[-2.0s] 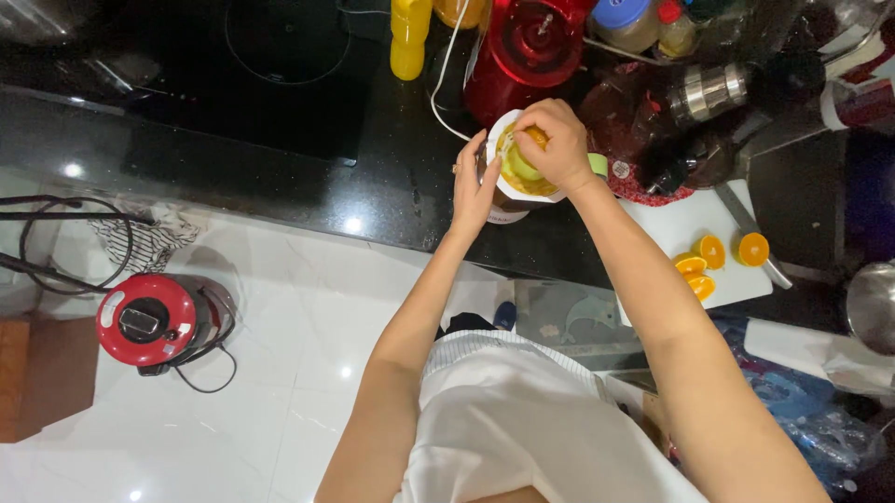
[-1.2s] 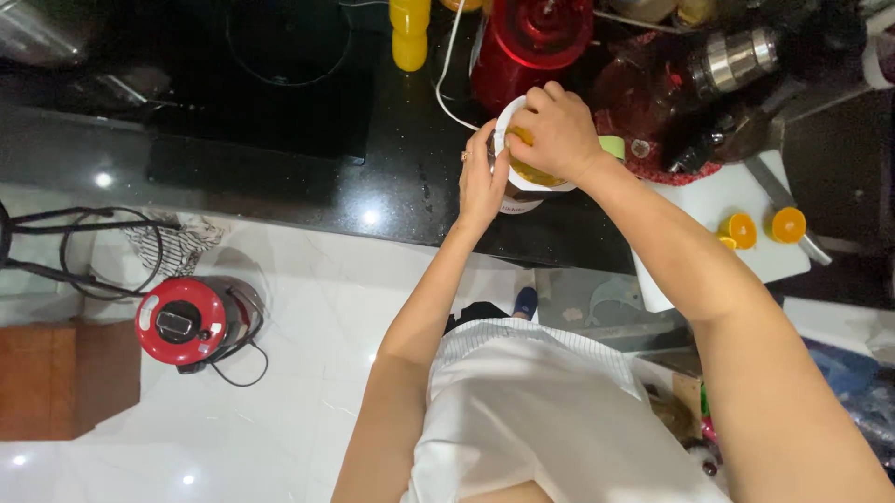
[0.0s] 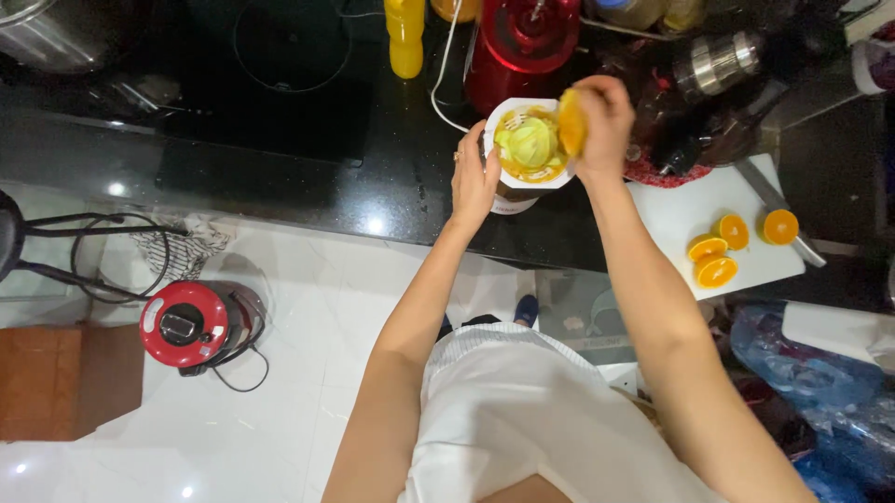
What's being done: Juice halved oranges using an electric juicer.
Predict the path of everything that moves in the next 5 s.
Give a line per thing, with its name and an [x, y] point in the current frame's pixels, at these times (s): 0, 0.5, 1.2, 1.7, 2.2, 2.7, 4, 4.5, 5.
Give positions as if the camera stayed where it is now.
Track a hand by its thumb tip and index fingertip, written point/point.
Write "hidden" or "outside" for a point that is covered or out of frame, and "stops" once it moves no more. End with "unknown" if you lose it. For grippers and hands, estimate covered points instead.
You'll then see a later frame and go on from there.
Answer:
orange half: [572, 123] [622, 172] [526, 121] [524, 121] [522, 121] [520, 121] hidden hidden hidden
left hand: [493, 151]/[481, 123] [491, 151]/[479, 123] [487, 154]/[473, 127] [487, 155]/[472, 127] [488, 156]/[473, 127] [491, 159]/[477, 127] [494, 165]/[480, 132] [494, 163]/[481, 131] [588, 113]/[586, 84]
right hand: [575, 97]/[576, 91] [689, 150]/[653, 132] [506, 119]/[527, 109] [510, 115]/[517, 111] [509, 116]/[518, 114] [498, 128]/[517, 120] [489, 117]/[517, 118] [497, 112]/[520, 116] [513, 111]/[522, 88]

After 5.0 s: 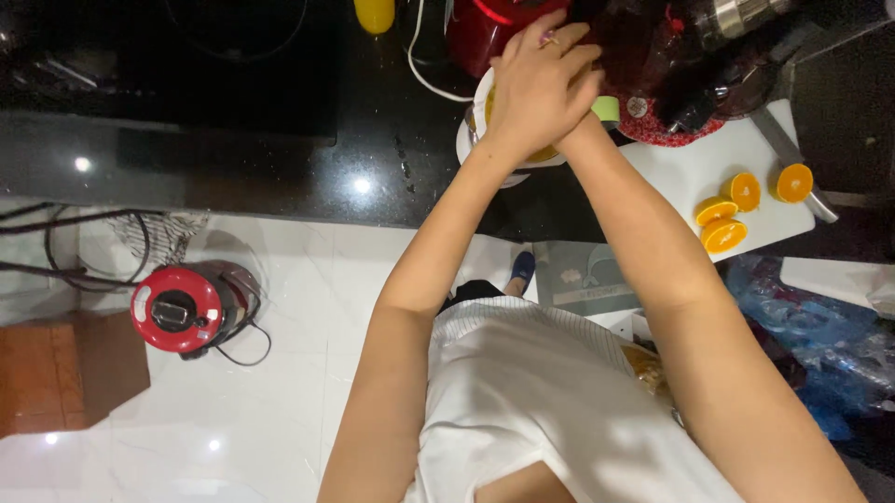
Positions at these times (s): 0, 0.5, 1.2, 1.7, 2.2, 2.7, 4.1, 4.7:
left hand: [598, 76]/[597, 39] [578, 75]/[587, 52] [572, 75]/[583, 52] [568, 74]/[580, 52] [565, 81]/[578, 42] [483, 104]/[477, 76] stops
right hand: [508, 67]/[517, 38] [515, 68]/[523, 40] [520, 73]/[527, 44] [520, 74]/[532, 51] [507, 60]/[522, 41] [499, 59]/[522, 66] [506, 94]/[509, 88] [507, 93]/[512, 86]

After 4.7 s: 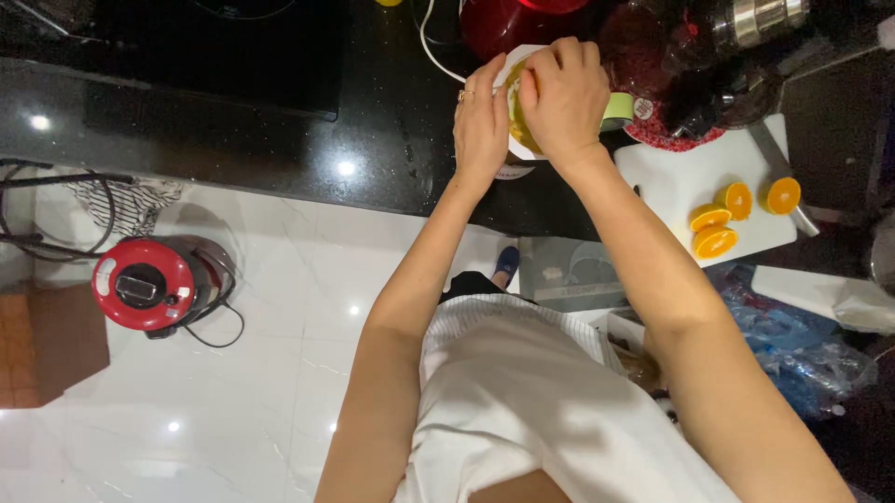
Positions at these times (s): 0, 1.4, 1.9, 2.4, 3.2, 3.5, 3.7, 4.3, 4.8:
left hand: [501, 89]/[501, 57] [499, 87]/[498, 55] [497, 90]/[498, 57] [499, 83]/[498, 53] [500, 80]/[498, 50] [501, 84]/[500, 53] [501, 90]/[503, 55] [508, 88]/[504, 59] [617, 63]/[610, 60]
right hand: [526, 74]/[532, 67] [531, 67]/[538, 64] [530, 67]/[538, 65] [531, 60]/[538, 60] [535, 82]/[532, 63] [520, 71]/[533, 65] [507, 77]/[529, 68] [527, 94]/[532, 82] [532, 104]/[537, 71]

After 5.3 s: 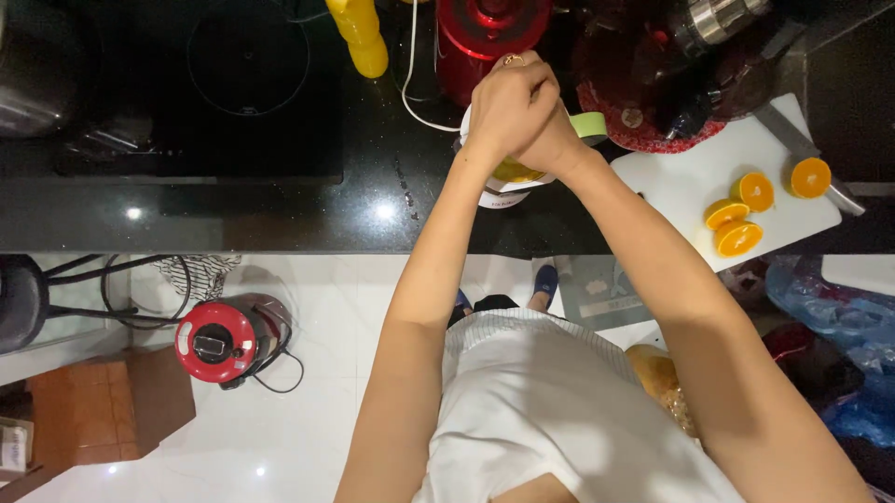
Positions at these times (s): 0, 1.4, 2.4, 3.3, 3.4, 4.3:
left hand: [549, 84]/[550, 85] [455, 114]/[462, 97] [463, 117]/[466, 100] stops
right hand: [492, 127]/[495, 93] [480, 138]/[480, 116] [489, 124]/[477, 113] [484, 126]/[489, 119] stops

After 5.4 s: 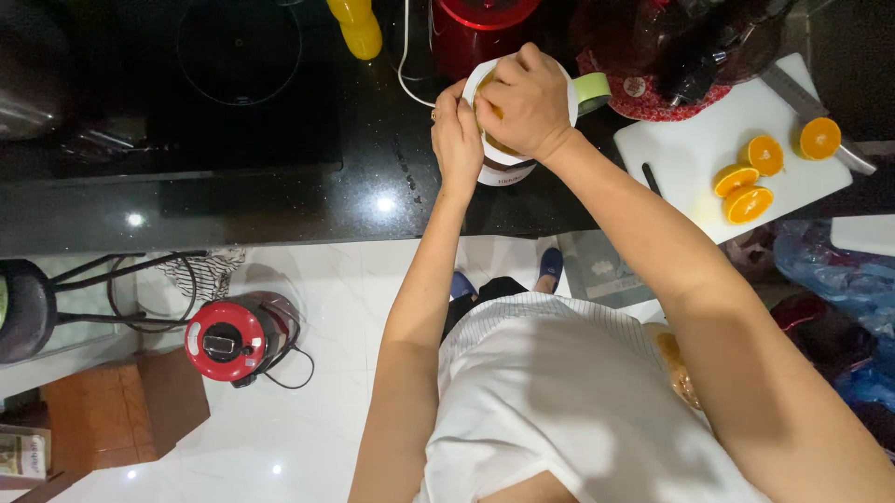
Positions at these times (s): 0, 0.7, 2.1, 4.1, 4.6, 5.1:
orange half: [499, 110] [502, 100] [709, 140] hidden hidden hidden
orange half: [818, 138] [818, 138] [818, 138] [818, 138] [832, 135] [683, 125]
left hand: [462, 100]/[467, 82] [460, 98]/[466, 81] [452, 103]/[451, 86] [756, 170]/[794, 113] [804, 158]/[843, 99] [687, 153]/[665, 104]
right hand: [480, 98]/[488, 96] [483, 88]/[488, 90] [791, 121]/[750, 111] outside outside [675, 114]/[663, 88]

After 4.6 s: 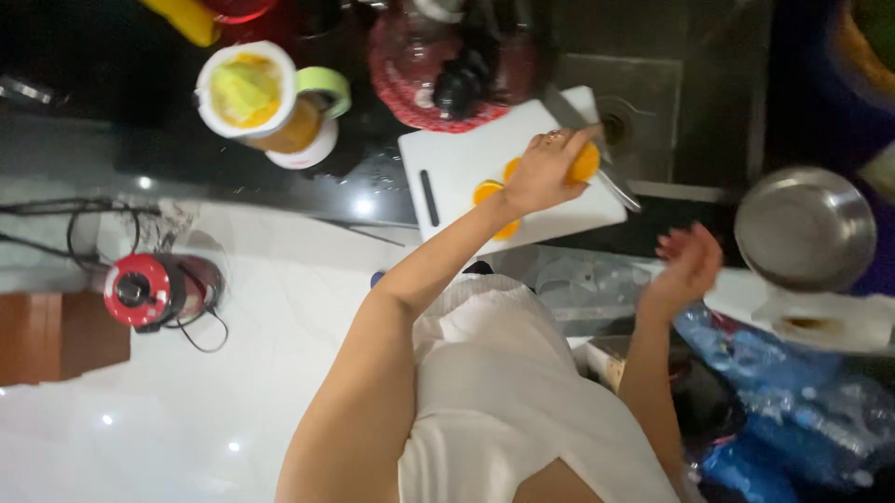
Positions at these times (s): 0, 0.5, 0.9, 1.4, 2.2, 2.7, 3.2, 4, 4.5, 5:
orange half: [580, 161] [338, 118] [290, 102] [274, 96] hidden hidden hidden hidden hidden hidden
left hand: [574, 186]/[590, 124] [369, 150]/[319, 95] [269, 111]/[247, 83] [279, 105]/[268, 78] [294, 66]/[306, 57] [290, 63]/[309, 72] [289, 60]/[309, 66] [287, 60]/[308, 62] stops
right hand: [697, 242]/[699, 227] [358, 110]/[348, 84] [293, 106]/[298, 84] [277, 88]/[280, 83] [313, 96]/[313, 73] [312, 96]/[314, 74] [303, 96]/[307, 81] [299, 100]/[305, 91] [304, 104]/[310, 98] [304, 106]/[315, 99]

